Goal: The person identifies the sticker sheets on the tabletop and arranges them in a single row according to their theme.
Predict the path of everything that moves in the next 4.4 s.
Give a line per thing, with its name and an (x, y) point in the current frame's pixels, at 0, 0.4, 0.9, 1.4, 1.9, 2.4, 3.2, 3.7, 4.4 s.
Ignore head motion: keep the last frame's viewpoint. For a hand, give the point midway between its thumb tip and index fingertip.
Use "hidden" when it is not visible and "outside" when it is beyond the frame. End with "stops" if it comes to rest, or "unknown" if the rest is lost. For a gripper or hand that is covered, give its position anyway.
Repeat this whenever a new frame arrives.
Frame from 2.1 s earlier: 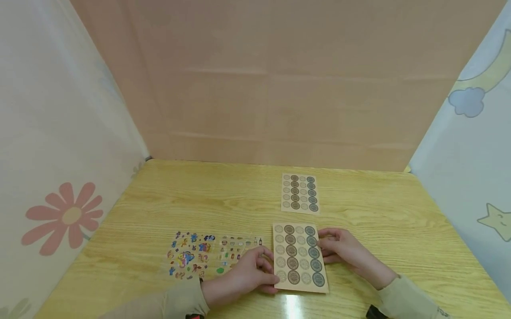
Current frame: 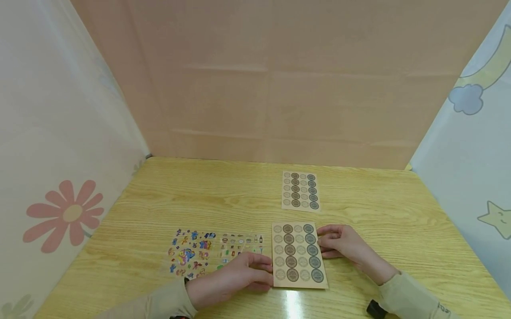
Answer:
left hand: (277, 275) (274, 274) (274, 270) (274, 269) (275, 266) (274, 263) (273, 261) (273, 255) (277, 208)
right hand: (321, 240) (321, 241) (321, 241) (322, 241) (324, 242) (324, 242) (328, 242) (329, 237) (336, 222)

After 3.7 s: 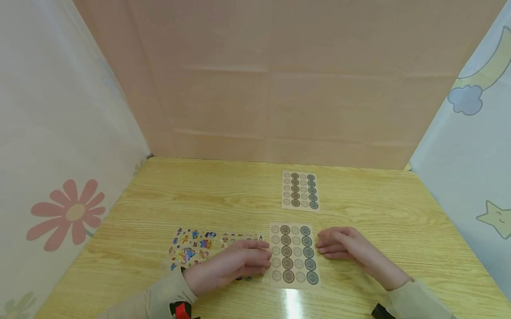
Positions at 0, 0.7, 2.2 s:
left hand: (272, 254) (277, 208) unknown
right hand: (328, 237) (335, 221) unknown

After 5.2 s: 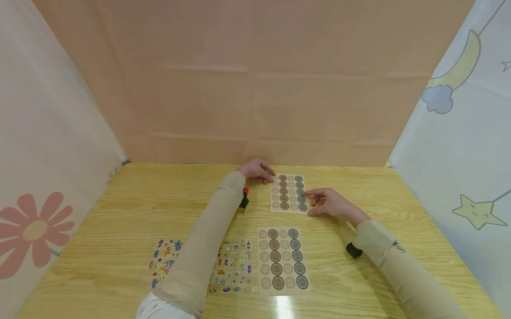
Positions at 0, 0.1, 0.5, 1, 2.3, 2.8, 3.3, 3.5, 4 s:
right hand: (310, 206) (310, 206) (309, 204) (309, 203) (306, 202) (306, 196) (310, 194) (311, 199) unknown

